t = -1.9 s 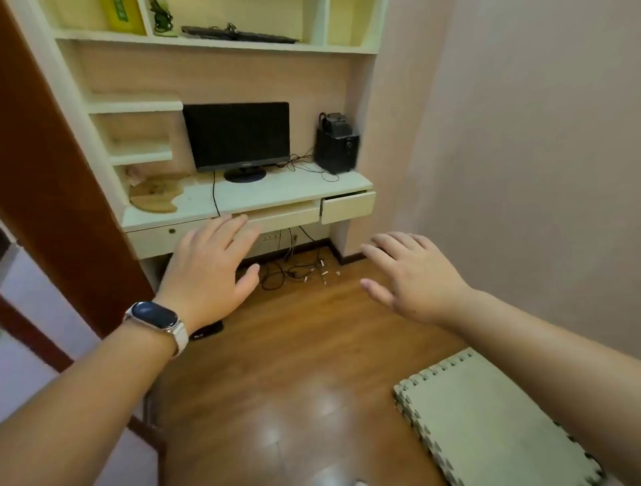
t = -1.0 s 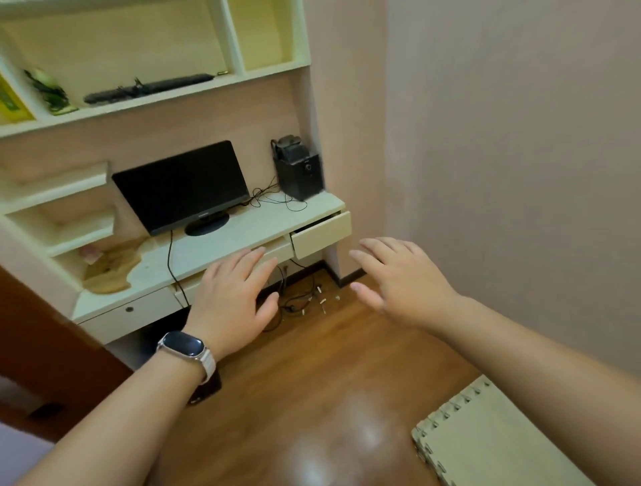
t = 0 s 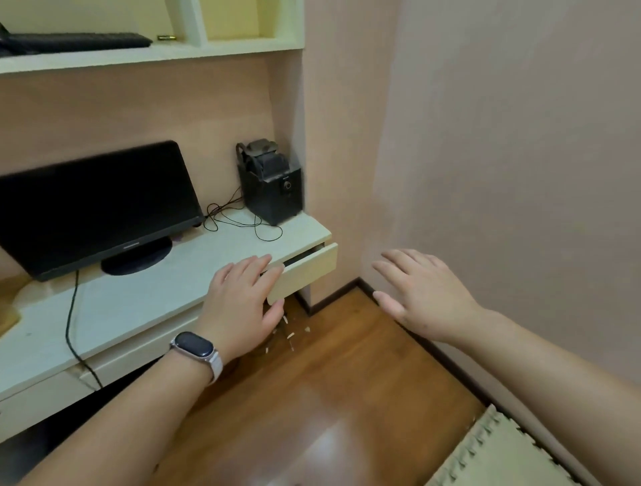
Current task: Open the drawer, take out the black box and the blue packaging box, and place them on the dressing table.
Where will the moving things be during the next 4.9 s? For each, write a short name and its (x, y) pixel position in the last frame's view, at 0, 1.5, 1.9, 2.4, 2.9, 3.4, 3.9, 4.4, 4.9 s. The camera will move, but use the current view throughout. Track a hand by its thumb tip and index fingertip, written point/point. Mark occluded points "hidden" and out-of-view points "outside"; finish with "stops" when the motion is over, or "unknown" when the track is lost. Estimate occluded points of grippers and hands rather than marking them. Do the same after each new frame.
small white wooden drawer: (306, 269) (306, 269) (304, 267) (300, 276) (302, 275) (311, 282) (316, 283) (322, 281) (322, 281)
black screwdriver box: hidden hidden hidden hidden (297, 201) (297, 201) (297, 201) (297, 201) (295, 216)
left hand: (279, 302)/(277, 274) (298, 248)/(289, 248) (298, 256)/(287, 253) (294, 268)/(284, 268) (294, 268)/(286, 272) (308, 282)/(301, 286) (319, 293)/(314, 302) (311, 285)/(296, 286) (311, 297)/(289, 298)
right hand: (378, 293)/(378, 267) (331, 233)/(329, 232) (324, 241)/(318, 238) (322, 256)/(313, 252) (321, 257)/(316, 257) (333, 270)/(329, 271) (341, 277)/(336, 280) (325, 272)/(314, 270) (323, 281)/(305, 274)

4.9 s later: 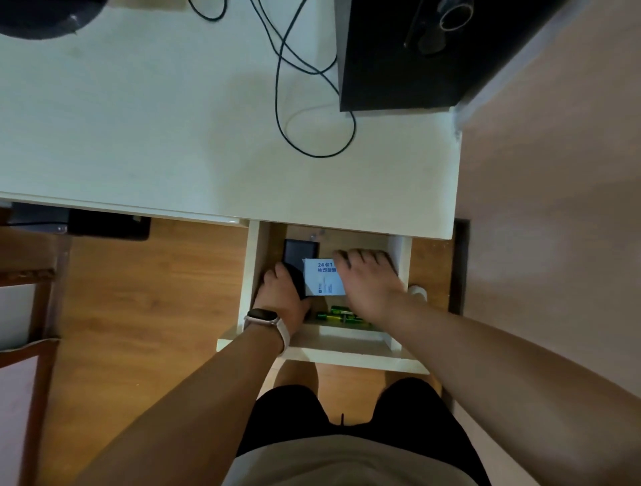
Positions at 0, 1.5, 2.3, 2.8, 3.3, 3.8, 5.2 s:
black screwdriver box: (297, 269) hidden hidden hidden hidden hidden outside
light blue packaging box: (335, 278) (534, 452) outside outside outside outside outside
left hand: (310, 300)/(281, 266) (297, 368)/(295, 376) outside outside outside outside outside
right hand: (349, 295)/(336, 252) (398, 313)/(391, 287) outside outside outside outside outside

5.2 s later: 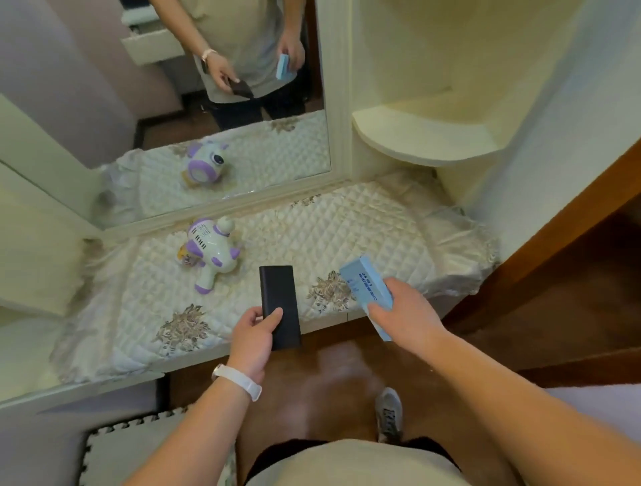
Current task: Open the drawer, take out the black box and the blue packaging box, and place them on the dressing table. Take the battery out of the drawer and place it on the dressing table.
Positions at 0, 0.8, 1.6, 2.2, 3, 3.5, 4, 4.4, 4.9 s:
black screwdriver box: (280, 306) (284, 249) (288, 254) (285, 249) (282, 249) (282, 249) hidden hidden hidden
light blue packaging box: (370, 293) (350, 235) (334, 248) (328, 242) (329, 235) (329, 235) hidden hidden hidden
left hand: (280, 309)/(280, 312) (280, 243)/(279, 246) (287, 263)/(274, 244) (286, 265)/(277, 254) (201, 416)/(185, 410) outside outside unknown
right hand: (371, 303)/(376, 297) (344, 226)/(347, 219) (323, 233)/(332, 228) (322, 232)/(320, 220) (228, 332)/(217, 320) outside outside unknown

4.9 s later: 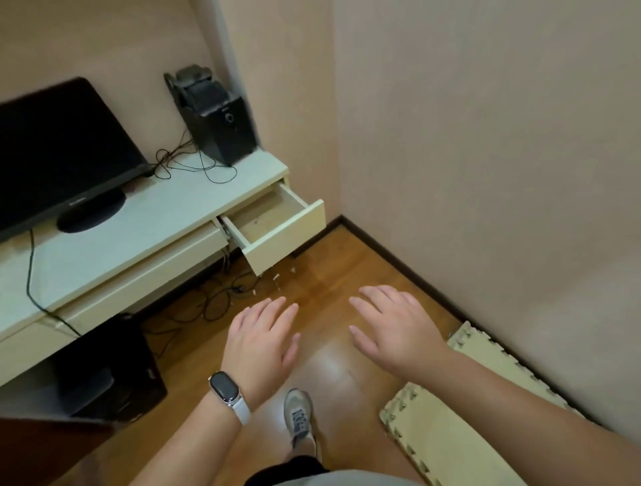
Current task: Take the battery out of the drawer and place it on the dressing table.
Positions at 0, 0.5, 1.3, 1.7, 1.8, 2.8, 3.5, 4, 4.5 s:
bunch of green and yellow batteries: hidden (289, 230) (289, 230) (289, 230) (289, 230) (293, 231) (290, 231) (258, 218) (253, 229)
bunch of green and yellow batteries: hidden (296, 225) (296, 225) (296, 225) (296, 225) (296, 225) (296, 225) (294, 231) (301, 238)
left hand: (294, 338)/(292, 312) (217, 255)/(217, 238) (253, 205)/(254, 206) (279, 220)/(280, 221) (282, 223)/(284, 220) (293, 229)/(294, 235) (289, 230)/(292, 232) (260, 218)/(263, 218) (253, 228)/(254, 228)
right hand: (353, 328)/(356, 306) (246, 240)/(257, 233) (283, 195)/(285, 195) (290, 206)/(290, 207) (289, 209)/(290, 211) (292, 216)/(298, 220) (289, 216)/(298, 223) (278, 220)/(279, 220) (291, 225)/(290, 228)

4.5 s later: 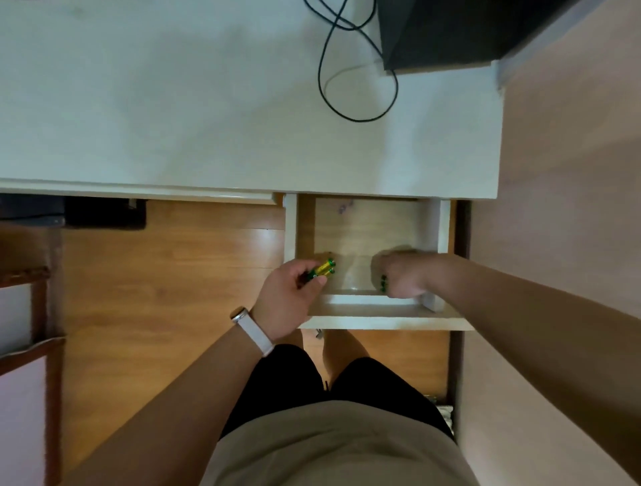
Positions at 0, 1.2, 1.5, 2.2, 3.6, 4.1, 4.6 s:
bunch of green and yellow batteries: (320, 271) (353, 261) (353, 244) (353, 381) outside outside outside
bunch of green and yellow batteries: (385, 284) (408, 274) (414, 283) outside outside outside outside
left hand: (321, 274)/(325, 266) (355, 273)/(362, 275) (351, 256)/(359, 262) (341, 393)/(348, 398) outside outside outside
right hand: (387, 290)/(384, 275) (416, 290)/(407, 271) (420, 303)/(413, 290) outside outside outside outside

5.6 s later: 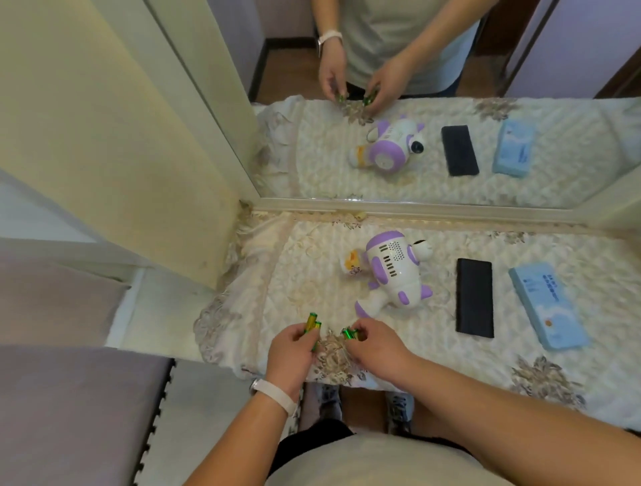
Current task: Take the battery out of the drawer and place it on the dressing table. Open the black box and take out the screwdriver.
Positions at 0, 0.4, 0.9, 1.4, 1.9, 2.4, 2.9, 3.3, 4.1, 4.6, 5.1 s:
black screwdriver box: (475, 298) (475, 298) (475, 298) (475, 298) (475, 298) (482, 295) (516, 278) (528, 247) (582, 146) (565, 136) (507, 114)
bunch of green and yellow batteries: (311, 326) (309, 307) (311, 315) (313, 318) (313, 318) (313, 318) (313, 318) (313, 318) hidden hidden hidden
bunch of green and yellow batteries: (351, 334) (336, 315) (330, 319) (325, 318) (325, 318) (325, 318) (325, 318) (325, 318) hidden hidden hidden
left hand: (317, 330)/(322, 334) (310, 307)/(312, 307) (311, 310)/(312, 306) (397, 334)/(398, 312) (473, 329)/(471, 308) (491, 295)/(483, 304) (514, 276)/(514, 281) (536, 234)/(536, 247) (621, 58)/(570, 137) (582, 99)/(574, 92) (502, 84)/(501, 74)
right hand: (343, 342)/(348, 342) (326, 315)/(331, 313) (327, 315)/(334, 311) (421, 327)/(427, 323) (503, 346)/(496, 332) (512, 356)/(500, 326) (551, 300)/(554, 292) (563, 229)/(549, 254) (640, 86)/(638, 144) (597, 117)/(614, 117) (541, 165)/(532, 181)

